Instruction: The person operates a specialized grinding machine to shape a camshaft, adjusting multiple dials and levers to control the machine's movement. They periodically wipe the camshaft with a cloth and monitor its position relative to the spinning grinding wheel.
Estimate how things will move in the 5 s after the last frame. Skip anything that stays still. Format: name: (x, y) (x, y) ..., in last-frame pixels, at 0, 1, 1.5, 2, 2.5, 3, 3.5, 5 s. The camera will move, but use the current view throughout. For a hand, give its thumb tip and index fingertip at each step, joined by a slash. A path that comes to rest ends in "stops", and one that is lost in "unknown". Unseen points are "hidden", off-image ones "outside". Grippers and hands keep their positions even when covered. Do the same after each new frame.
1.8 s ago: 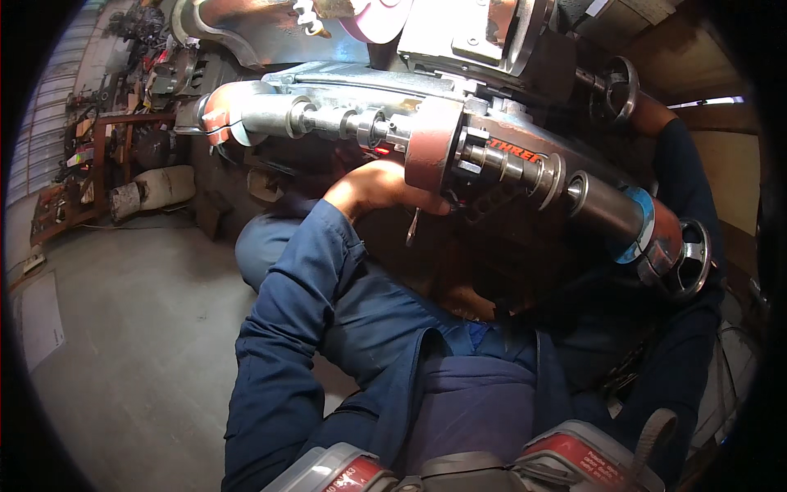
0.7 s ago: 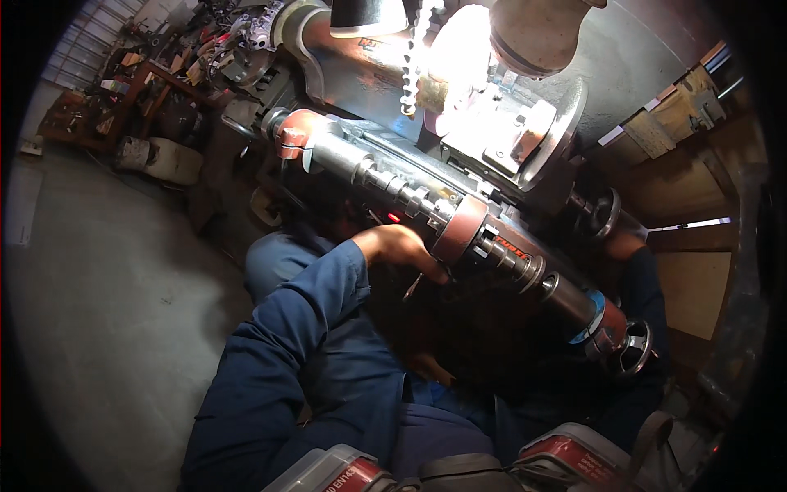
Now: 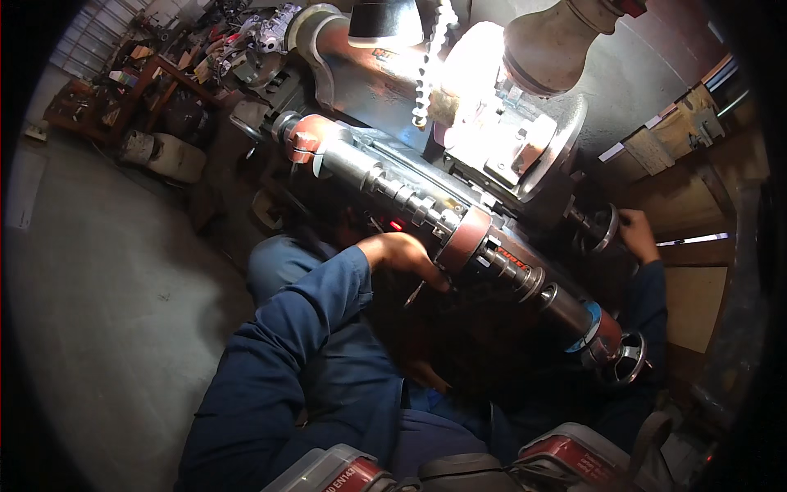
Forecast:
chrome handwheel with crank handle: (430, 276) (423, 273) (437, 272) (423, 265) (432, 266) (446, 296) (446, 296) hidden
white cloth rag: hidden hidden hidden hidden hidden hidden outside (550, 474)
left hand: (446, 290)/(440, 277) (432, 284)/(426, 249) (443, 293)/(447, 293) (406, 272)/(409, 273) (446, 302)/(438, 274) (461, 362)/(464, 339) (462, 379)/(470, 358) (514, 308)/(538, 262)
right hand: (613, 221)/(613, 224) (605, 232)/(602, 222) (608, 229)/(610, 221) (608, 233)/(604, 230) (635, 302)/(641, 291) (581, 406)/(586, 404) outside outside/(547, 480)

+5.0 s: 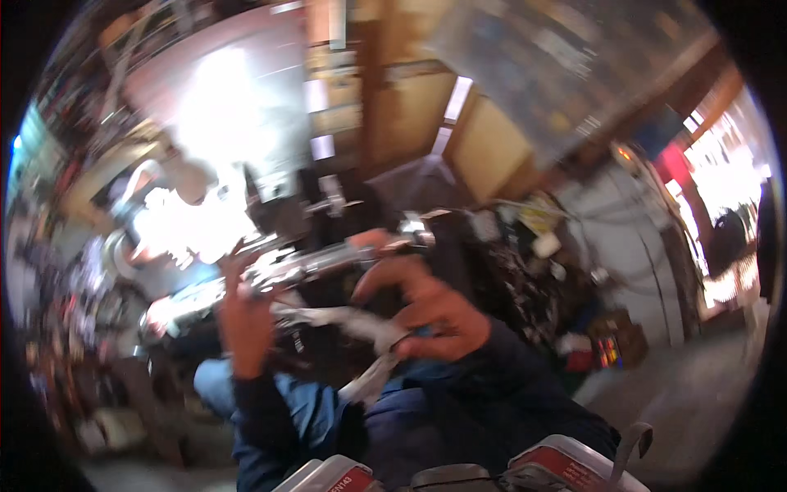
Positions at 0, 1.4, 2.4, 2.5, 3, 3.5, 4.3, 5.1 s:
white cloth rag: (369, 338) (285, 263) (293, 259) (293, 258) (292, 252) (290, 250) stops
left hand: (273, 298)/(258, 269) (244, 227)/(256, 208) (248, 229)/(260, 209) (249, 226)/(261, 208) (249, 222)/(259, 203) (247, 221)/(257, 204) stops
right hand: (395, 362)/(381, 343) (269, 176)/(267, 191) (266, 186)/(267, 185) (264, 180)/(266, 190) (267, 192)/(264, 192) (263, 192)/(261, 192) (260, 188)/(261, 194) (275, 197)/(267, 184)

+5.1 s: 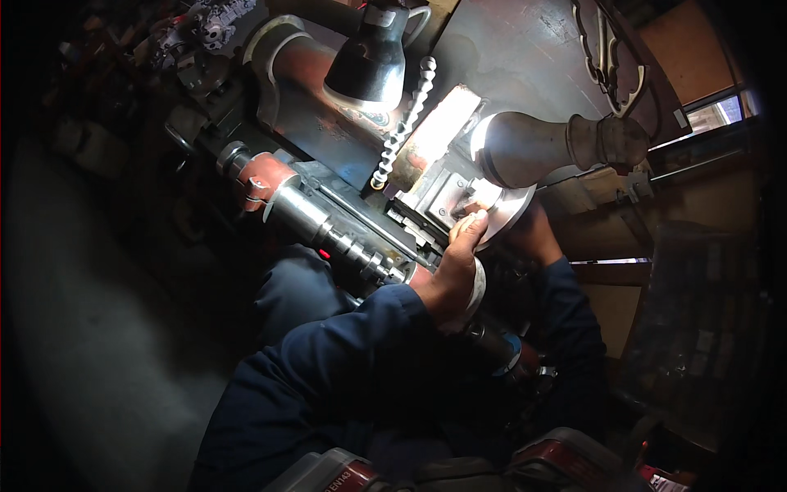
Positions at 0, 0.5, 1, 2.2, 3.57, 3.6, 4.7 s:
white cloth rag: (476, 288) (477, 287) (475, 290) (591, 260) (494, 198) (497, 201) (501, 197)
left hand: (477, 216)/(493, 208) (475, 214)/(490, 205) (477, 214)/(494, 205) (516, 288)/(512, 260) (497, 245)/(488, 225) (500, 242)/(491, 221) (473, 243)/(469, 221)
right hand: (502, 218)/(502, 193) (497, 215)/(490, 203) (510, 210)/(500, 195) (601, 258)/(609, 239) (527, 177)/(528, 174) (526, 183)/(527, 179) (517, 160)/(512, 163)

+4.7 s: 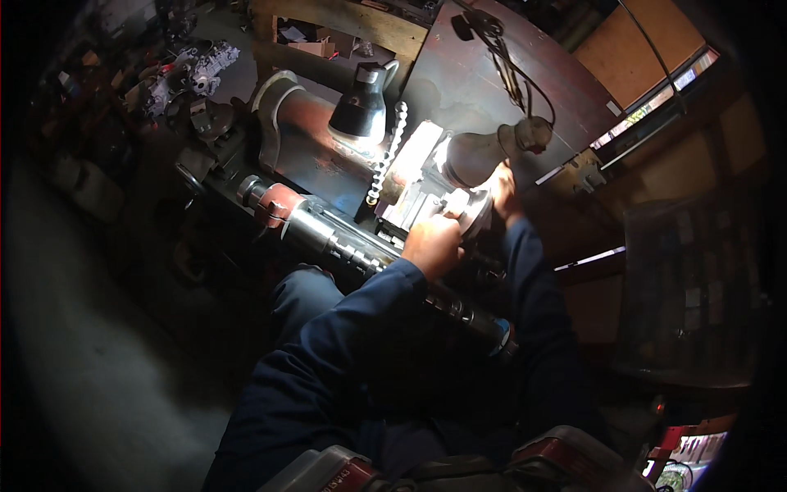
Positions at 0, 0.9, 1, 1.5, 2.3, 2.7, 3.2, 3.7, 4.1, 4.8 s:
camshaft in swinging holder: (384, 266) (406, 277) (396, 273) (391, 271) (402, 279) (420, 253) (428, 253) stops
chrome spoked spindle handwheel: (535, 353) (535, 353) (535, 353) (538, 352) (540, 350) (548, 332) (550, 330) (554, 333) (551, 331) hidden
left hand: (455, 246)/(449, 229) (453, 312)/(459, 283) (446, 320)/(450, 287) (432, 335)/(438, 302) (290, 198)/(287, 184) (310, 163)/(307, 158) (329, 157)/(320, 159) (330, 155)/(331, 147) (328, 154)/(338, 137) (334, 152)/(336, 151)
right hand: (483, 175)/(480, 179) (548, 420)/(560, 415) (550, 403)/(563, 395) (546, 336)/(559, 325) (546, 345)/(556, 335) (554, 326)/(564, 317) (586, 312)/(576, 290) (573, 311)/(567, 286) (584, 313)/(573, 287) unknown

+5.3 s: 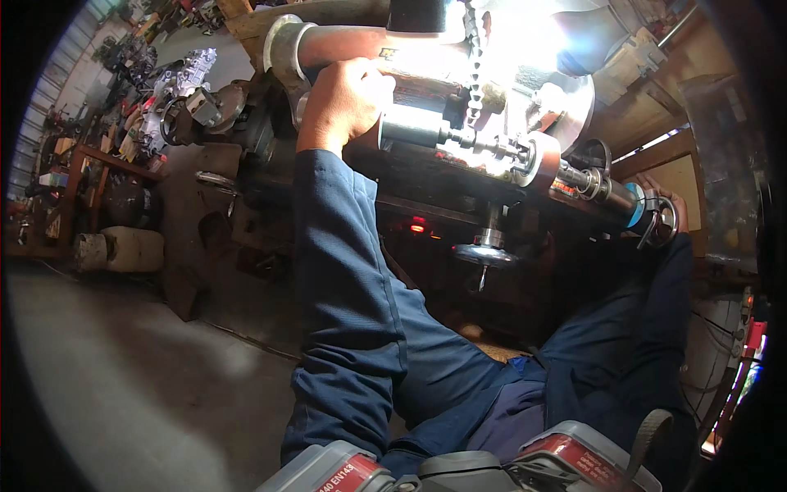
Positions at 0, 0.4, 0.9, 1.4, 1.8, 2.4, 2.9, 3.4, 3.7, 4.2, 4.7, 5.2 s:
camshaft in swinging holder: (540, 161) (540, 162) (539, 158) (536, 161) (518, 163) (486, 178) (472, 185) (464, 185) (466, 184) (470, 181) (490, 172) (491, 170)
left hand: (388, 76)/(384, 79) (385, 76)/(380, 70) (387, 75)/(381, 74) (378, 78)/(372, 77) (371, 84)/(358, 94) (349, 91)/(347, 98) (347, 93)/(344, 97) (339, 90)/(340, 94) (343, 90)/(345, 94) (347, 90)/(348, 92) (353, 89)/(350, 93) (354, 87)/(352, 91)

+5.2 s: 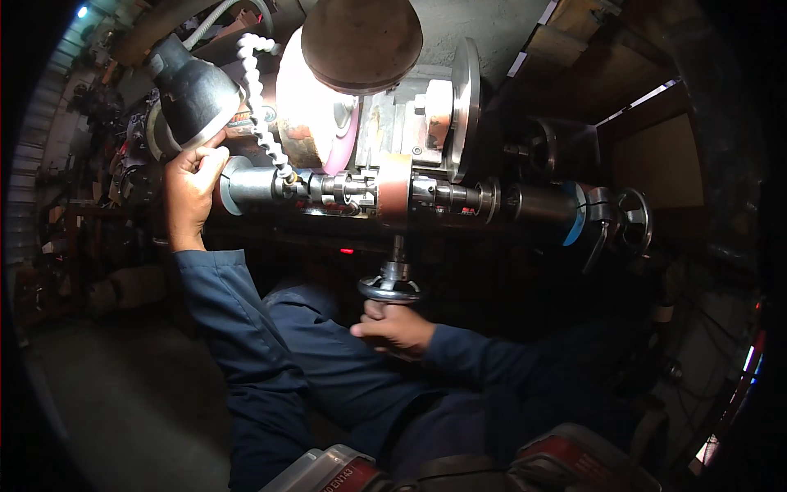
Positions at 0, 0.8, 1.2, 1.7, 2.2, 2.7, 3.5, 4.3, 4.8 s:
left hand: (223, 154)/(224, 156) (215, 161)/(217, 161) (219, 159)/(220, 151) (214, 162)/(217, 160) (204, 174)/(200, 153) (220, 158)/(220, 155) (224, 150)/(224, 154) (159, 151)/(162, 139) (125, 198)/(129, 189)
right hand: (357, 328)/(379, 316) (440, 311)/(432, 300) (447, 304)/(441, 292) (561, 196)/(551, 194) (557, 149)/(551, 142) (368, 309)/(360, 302) (396, 275)/(364, 284) (451, 292)/(462, 292) (405, 276)/(416, 269)

